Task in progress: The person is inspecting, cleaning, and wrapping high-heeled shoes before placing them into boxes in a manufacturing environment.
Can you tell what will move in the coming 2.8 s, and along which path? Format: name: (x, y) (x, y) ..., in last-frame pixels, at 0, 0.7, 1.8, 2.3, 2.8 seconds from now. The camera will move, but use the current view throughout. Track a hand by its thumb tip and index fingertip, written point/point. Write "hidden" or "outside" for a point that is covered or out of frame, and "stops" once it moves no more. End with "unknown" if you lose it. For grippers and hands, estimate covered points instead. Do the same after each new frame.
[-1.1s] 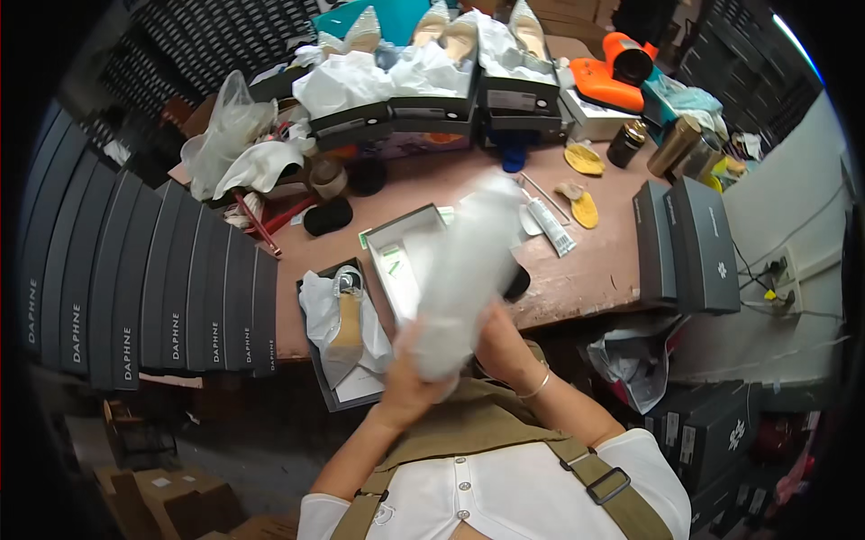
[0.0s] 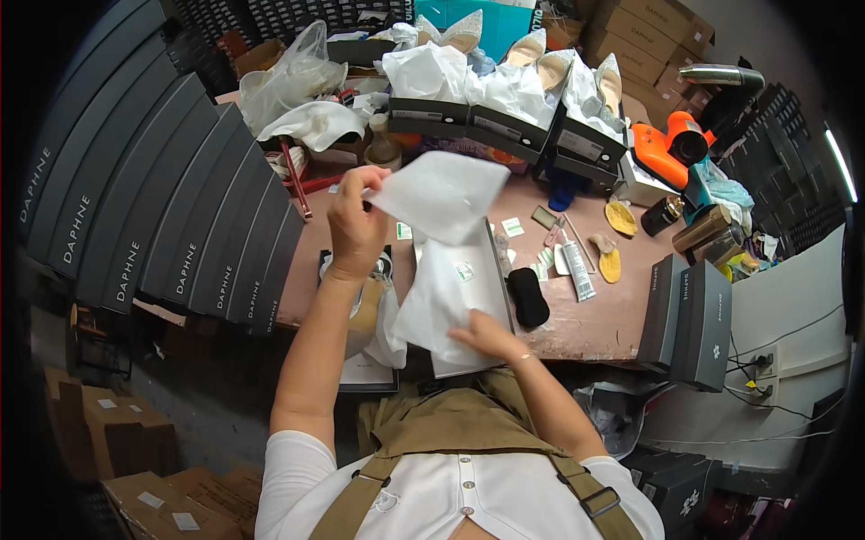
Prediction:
shoe wrapped in white bag: (435, 305) (374, 318) (374, 318) (374, 318) hidden
white tissue sheet: (441, 196) (452, 293) (437, 276) stops
silver glitter high-heeled shoe: (368, 305) (364, 299) (426, 345) (491, 324) (468, 342)
white shoe dust bag: (385, 335) (385, 335) (385, 335) (347, 300) (398, 287)
left hand: (387, 198)/(381, 189) (367, 315)/(359, 300) (386, 379)/(388, 367) (329, 247)/(326, 246) (392, 324)/(377, 325)
right hand: (457, 329)/(464, 320) (450, 333)/(462, 318) (452, 320)/(415, 315) (581, 361)/(550, 342) (543, 336)/(503, 331)

